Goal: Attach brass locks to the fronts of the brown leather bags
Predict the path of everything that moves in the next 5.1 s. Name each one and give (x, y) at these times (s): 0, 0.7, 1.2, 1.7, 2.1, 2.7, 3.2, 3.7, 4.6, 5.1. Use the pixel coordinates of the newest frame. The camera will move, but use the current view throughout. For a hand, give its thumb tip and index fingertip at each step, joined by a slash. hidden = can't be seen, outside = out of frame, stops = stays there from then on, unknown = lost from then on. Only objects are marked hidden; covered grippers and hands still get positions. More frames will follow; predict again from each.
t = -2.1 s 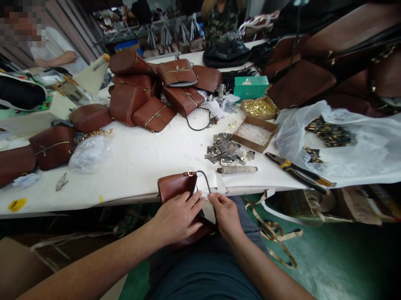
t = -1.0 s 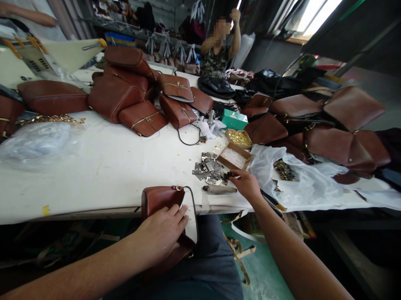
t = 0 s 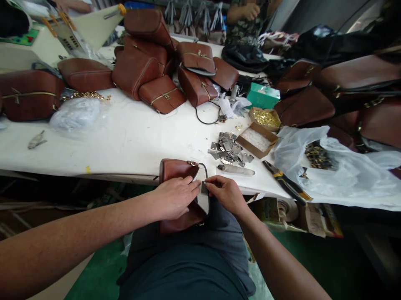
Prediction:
brown leather bag: (180, 196) (180, 196) (181, 194) (182, 193) (180, 192) (179, 192) (180, 193) (178, 193) (186, 218) (215, 216)
small metal backing plate: (204, 185) (202, 189) (203, 189) (201, 188) (201, 189) (200, 190) (201, 190) (199, 190) (204, 190) (194, 199)
grey metal hand tool: (237, 170) (237, 170) (237, 170) (228, 171) (216, 173) (211, 181) (222, 182) (212, 186) (222, 198) (208, 182)
left hand: (188, 207)/(198, 191) (189, 204)/(198, 194) (189, 203)/(201, 191) (189, 204)/(200, 192) (192, 201)/(197, 192) (190, 200)/(197, 194) (188, 200)/(195, 192) (189, 196)/(195, 193) (199, 214)/(195, 197) (196, 206)/(192, 210)
right hand: (205, 185)/(203, 184) (206, 186)/(204, 184) (217, 175)/(217, 173) (231, 158)/(225, 157) (206, 156)/(210, 170) (199, 170)/(205, 183) (211, 172)/(212, 184) (206, 178)/(207, 189) (209, 206)/(211, 206) (214, 193)/(212, 194)

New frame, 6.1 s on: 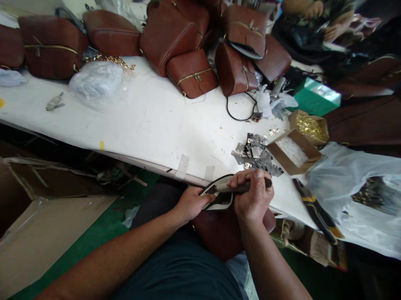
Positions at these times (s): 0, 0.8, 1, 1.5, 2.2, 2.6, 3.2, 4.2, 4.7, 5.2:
brown leather bag: (229, 223) (230, 227) (231, 224) (244, 262) (238, 271) (231, 250) (212, 237) (197, 227) (202, 236) (209, 242)
small metal backing plate: (211, 192) (207, 195) (205, 197) (201, 200) (216, 200) (217, 195) (215, 198) hidden hidden hidden
grey metal hand tool: (244, 186) (233, 204) (227, 200) (253, 175) (270, 186) stops
white tape strip: hidden hidden hidden hidden (283, 239) (289, 232) (286, 233) (269, 246) (272, 256) (277, 256)
left hand: (216, 197)/(212, 202) (218, 197)/(209, 205) (218, 197)/(208, 205) (204, 211)/(196, 207) (211, 203)/(207, 199) (212, 199)/(220, 186) (209, 202)/(220, 191) (215, 209)/(216, 193) (208, 197)/(216, 191) (219, 205)/(213, 197)
right hand: (258, 170)/(250, 181) (237, 192)/(233, 200) (232, 197)/(229, 202) (247, 181)/(257, 179) (300, 231)/(286, 228) (294, 232)/(285, 232) (292, 236)/(285, 243) (217, 201)/(221, 208) (221, 205)/(222, 212) (224, 206)/(223, 211)

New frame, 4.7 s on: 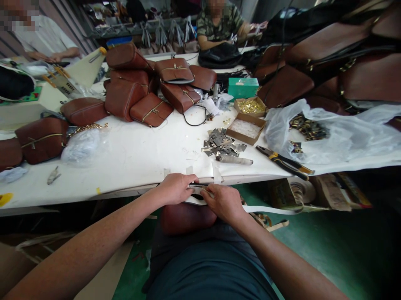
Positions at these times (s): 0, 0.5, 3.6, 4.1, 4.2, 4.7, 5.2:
brown leather bag: (188, 213) (185, 215) (282, 71) stops
brown leather bag: (180, 95) (180, 95) (180, 95) (181, 99) (182, 100) (159, 152) (167, 147)
white tape strip: (254, 208) (258, 207) hidden hidden hidden (260, 188) (260, 188)
left hand: (191, 189)/(197, 183) (201, 190)/(197, 188) unknown
right hand: (204, 190)/(209, 196) (205, 189)/(209, 195) (193, 103)/(195, 98) unknown

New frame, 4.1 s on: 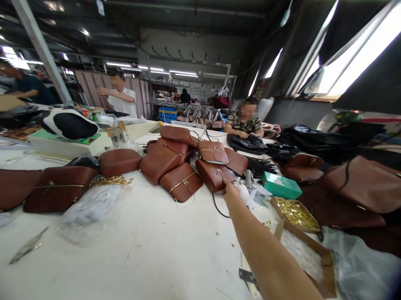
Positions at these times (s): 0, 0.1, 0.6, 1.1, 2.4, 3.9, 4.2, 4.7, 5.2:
brown leather bag: (214, 180) (213, 180) outside outside stops

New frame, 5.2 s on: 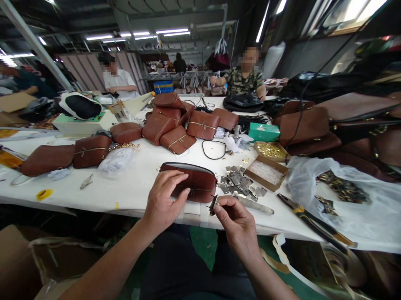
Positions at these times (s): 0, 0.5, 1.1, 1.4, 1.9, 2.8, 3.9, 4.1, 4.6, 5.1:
brass lock: (214, 205) (200, 202) (205, 210) (205, 206) (194, 185) (194, 181) (193, 182) (193, 181) (192, 183) (192, 195)
left hand: (187, 189)/(189, 177) (198, 203)/(202, 191) (203, 211)/(209, 203) (186, 185)/(189, 172) (177, 176)/(178, 175) (184, 175)/(187, 176) (185, 182)/(187, 184) (185, 181)/(186, 185) (187, 184)/(187, 185) (186, 194)/(188, 190)
right hand: (215, 206)/(217, 207) (203, 203)/(203, 204) (207, 213)/(209, 214) (206, 206)/(208, 207) (194, 185)/(196, 187) (193, 182)/(194, 183) (192, 182)/(194, 185) (191, 181)/(194, 184) (191, 181)/(193, 185) (198, 193)/(197, 179)

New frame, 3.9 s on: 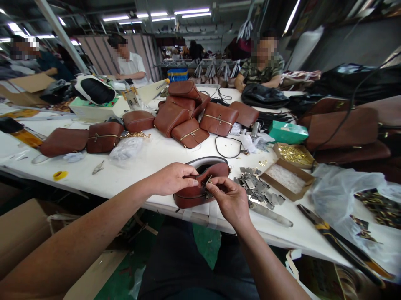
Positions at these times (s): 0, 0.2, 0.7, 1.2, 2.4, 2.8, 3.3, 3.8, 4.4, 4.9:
brown leather bag: (199, 183) (200, 183) (202, 184) (200, 187) (188, 255) (182, 246) (184, 243) (184, 247) (184, 250) (187, 233)
brass lock: (208, 184) (208, 183) (207, 184) (207, 199) (196, 233) (191, 223) (189, 226) (190, 225) (189, 225) hidden
left hand: (200, 183)/(200, 184) (200, 183)/(200, 185) (201, 185)/(201, 186) (199, 196)/(201, 192) (191, 232)/(196, 219) (182, 236)/(195, 220) (184, 232)/(198, 214) (183, 232)/(190, 211) (183, 236)/(188, 214) (194, 261)/(199, 243)
right hand: (208, 184)/(209, 186) (207, 182)/(208, 185) (206, 183)/(207, 186) (214, 198)/(214, 182) (211, 234)/(214, 230) (193, 226)/(197, 232) (194, 224)/(197, 232) (194, 223)/(192, 236) (192, 232)/(195, 242) (208, 238)/(205, 239)

